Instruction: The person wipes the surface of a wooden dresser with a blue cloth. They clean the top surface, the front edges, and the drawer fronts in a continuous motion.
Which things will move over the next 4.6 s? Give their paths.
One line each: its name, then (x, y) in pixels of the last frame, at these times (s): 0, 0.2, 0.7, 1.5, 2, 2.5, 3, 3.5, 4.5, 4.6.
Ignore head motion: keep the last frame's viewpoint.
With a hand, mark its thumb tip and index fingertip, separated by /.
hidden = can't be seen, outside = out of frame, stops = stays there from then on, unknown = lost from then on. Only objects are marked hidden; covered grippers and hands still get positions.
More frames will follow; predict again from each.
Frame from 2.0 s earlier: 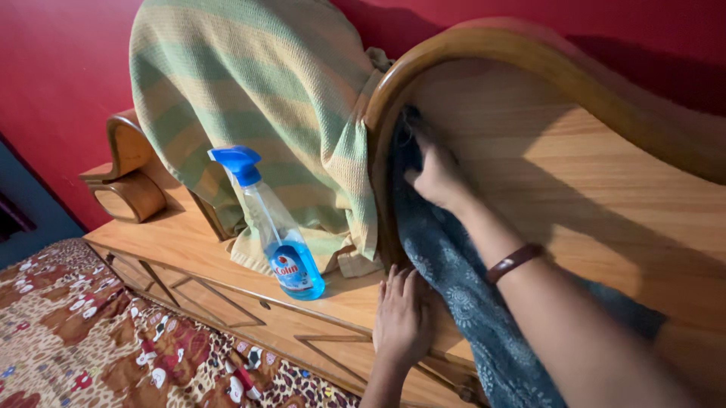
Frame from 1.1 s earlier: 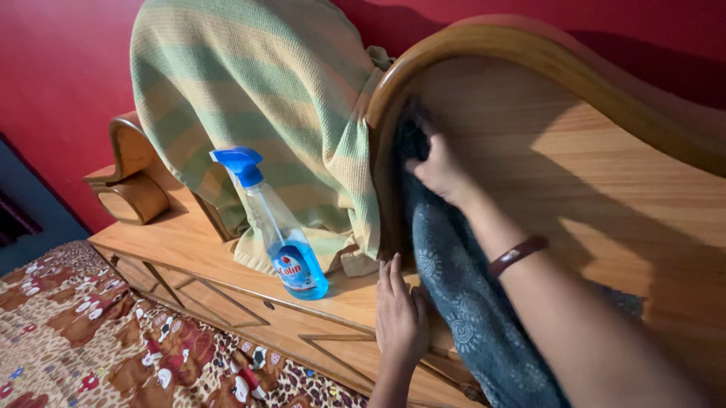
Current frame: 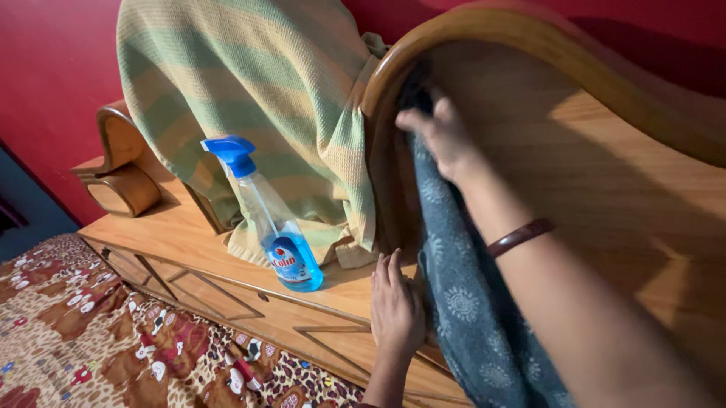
blue patterned cloth: (467, 289) (460, 284) (456, 289) (459, 279) (450, 291) (452, 274) (430, 315) (471, 366) (570, 376) (566, 367)
left hand: (408, 282)/(393, 249) (410, 284)/(395, 251) (409, 282)/(396, 249) (408, 282)/(399, 250) (407, 284)/(399, 253) (409, 286)/(395, 254) (407, 284)/(396, 273) (410, 310)/(394, 287) (416, 332)/(402, 298) (417, 333)/(402, 300)
right hand: (404, 129)/(406, 101) (396, 143)/(393, 120) (400, 134)/(421, 89) (398, 128)/(396, 101) (391, 151)/(411, 95) (426, 89)/(414, 86) (389, 200)/(402, 183) (434, 272)/(441, 267) (412, 317)/(415, 289) (415, 312)/(417, 290)

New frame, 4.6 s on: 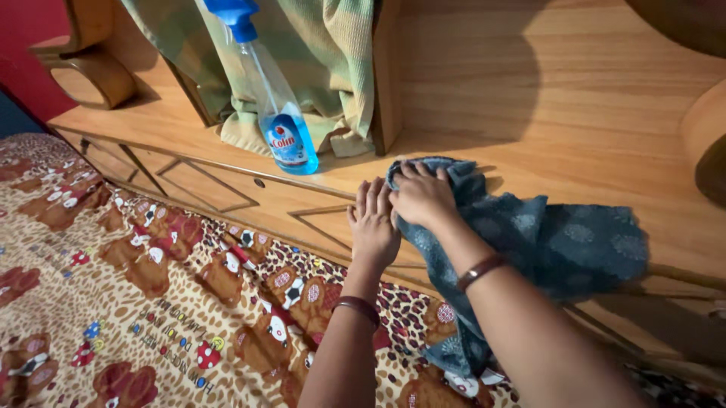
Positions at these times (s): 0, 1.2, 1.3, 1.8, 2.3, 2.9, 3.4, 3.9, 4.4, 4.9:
blue patterned cloth: (516, 240) (564, 292) (633, 308) (503, 287) (618, 330) (617, 329) (620, 323) (611, 327) outside outside
left hand: (396, 212)/(385, 185) (393, 209)/(379, 185) (394, 210)/(380, 186) (396, 210)/(382, 186) (397, 210)/(382, 185) (364, 302)/(352, 278) (431, 316)/(423, 282) (440, 332)/(436, 305) (528, 387)/(513, 332) (587, 387)/(586, 375)
right hand: (396, 197)/(399, 181) (567, 217)/(566, 199) (623, 231)/(639, 206) (458, 217)/(462, 194) (597, 238)/(607, 219) (612, 243)/(621, 213) (590, 243)/(589, 214) (566, 252)/(566, 222) (553, 354)/(539, 332) (680, 400)/(638, 354)

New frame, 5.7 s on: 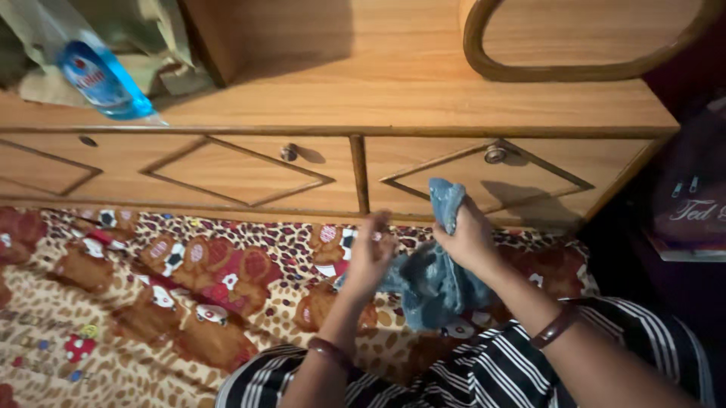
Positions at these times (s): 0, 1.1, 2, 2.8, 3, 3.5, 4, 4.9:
blue patterned cloth: (437, 272) (434, 250) (433, 249) (433, 256) (439, 244) (423, 261) stops
left hand: (391, 241)/(386, 215) (355, 237)/(347, 216) (363, 241)/(354, 219) (369, 248)/(362, 226) (370, 247)/(363, 227) (370, 250)/(365, 227) (371, 251)/(365, 228) (373, 239)/(361, 217)
right hand: (435, 225)/(448, 195) (428, 196)/(442, 183) (426, 195)/(440, 183) (434, 214)/(447, 193) (447, 199)/(467, 181) (413, 216)/(418, 193) (428, 219)/(432, 206) (434, 207)/(444, 200)

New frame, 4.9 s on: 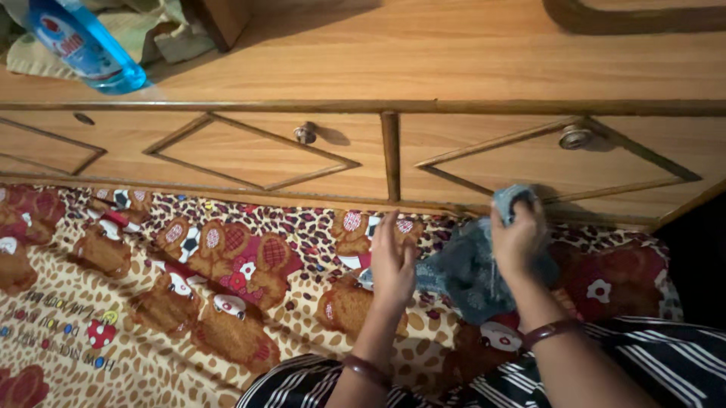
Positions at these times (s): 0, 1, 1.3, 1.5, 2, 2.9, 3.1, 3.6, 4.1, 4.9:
blue patterned cloth: (471, 263) (469, 260) (456, 256) (470, 262) (480, 262) (556, 238) (528, 240) (537, 235) (537, 237) (544, 250)
left hand: (410, 239)/(395, 211) (409, 232)/(406, 215) (410, 238)/(408, 217) (410, 236)/(407, 217) (414, 244)/(410, 222) (417, 247)/(416, 228) (418, 249)/(418, 229) (419, 248)/(419, 228) (501, 183)/(515, 147) (494, 134)/(508, 79)
right hand: (487, 199)/(499, 191) (495, 195)/(509, 190) (448, 186)/(457, 177) (506, 201)/(521, 189) (513, 205)/(524, 198) (641, 174)/(689, 147) (560, 172)/(587, 150) (592, 172)/(607, 154) (602, 168)/(616, 153) (601, 182)/(622, 166)

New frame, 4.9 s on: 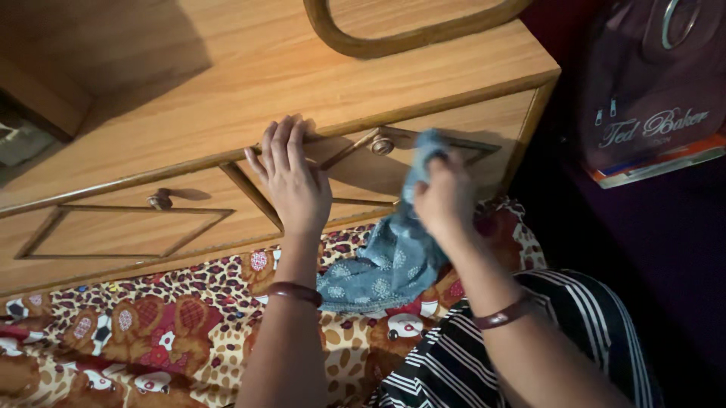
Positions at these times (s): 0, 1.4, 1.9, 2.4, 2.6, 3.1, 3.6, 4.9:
blue patterned cloth: (397, 249) (400, 249) (397, 248) (405, 245) (410, 244) (409, 243) (402, 247) (427, 226)
right hand: (421, 181)/(432, 165) (437, 180)/(446, 163) (437, 179)/(446, 165) (456, 177)/(468, 166) (465, 175)/(474, 166) (459, 177)/(472, 169) (442, 180)/(457, 168) (484, 147)/(507, 124)

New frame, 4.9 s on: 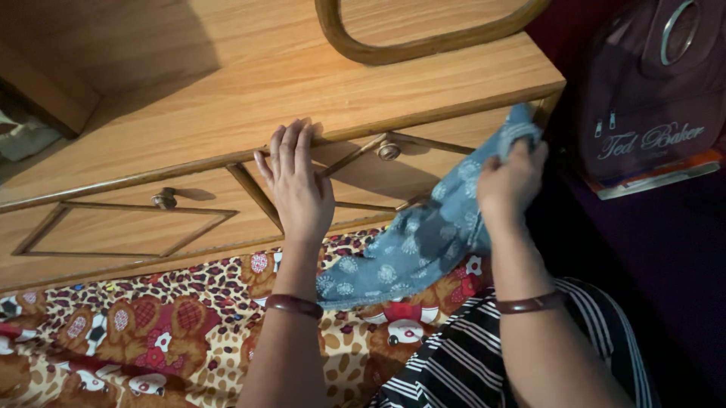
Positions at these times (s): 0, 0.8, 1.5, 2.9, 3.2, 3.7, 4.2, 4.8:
blue patterned cloth: (433, 232) (429, 231) (426, 235) (417, 242) (421, 253) (415, 245) (402, 251) (394, 258)
left hand: (314, 175)/(306, 127) (321, 178)/(310, 129) (317, 179)/(310, 129) (315, 178)/(307, 130) (322, 179)/(309, 131) (364, 275)/(369, 236) (299, 287)/(291, 250) (310, 290)/(306, 259)
right hand: (493, 155)/(517, 133) (478, 156)/(514, 132) (478, 164)/(509, 138) (469, 185)/(483, 160) (480, 191)/(505, 171) (455, 192)/(466, 195) (443, 190)/(442, 194) (401, 216)/(403, 217)

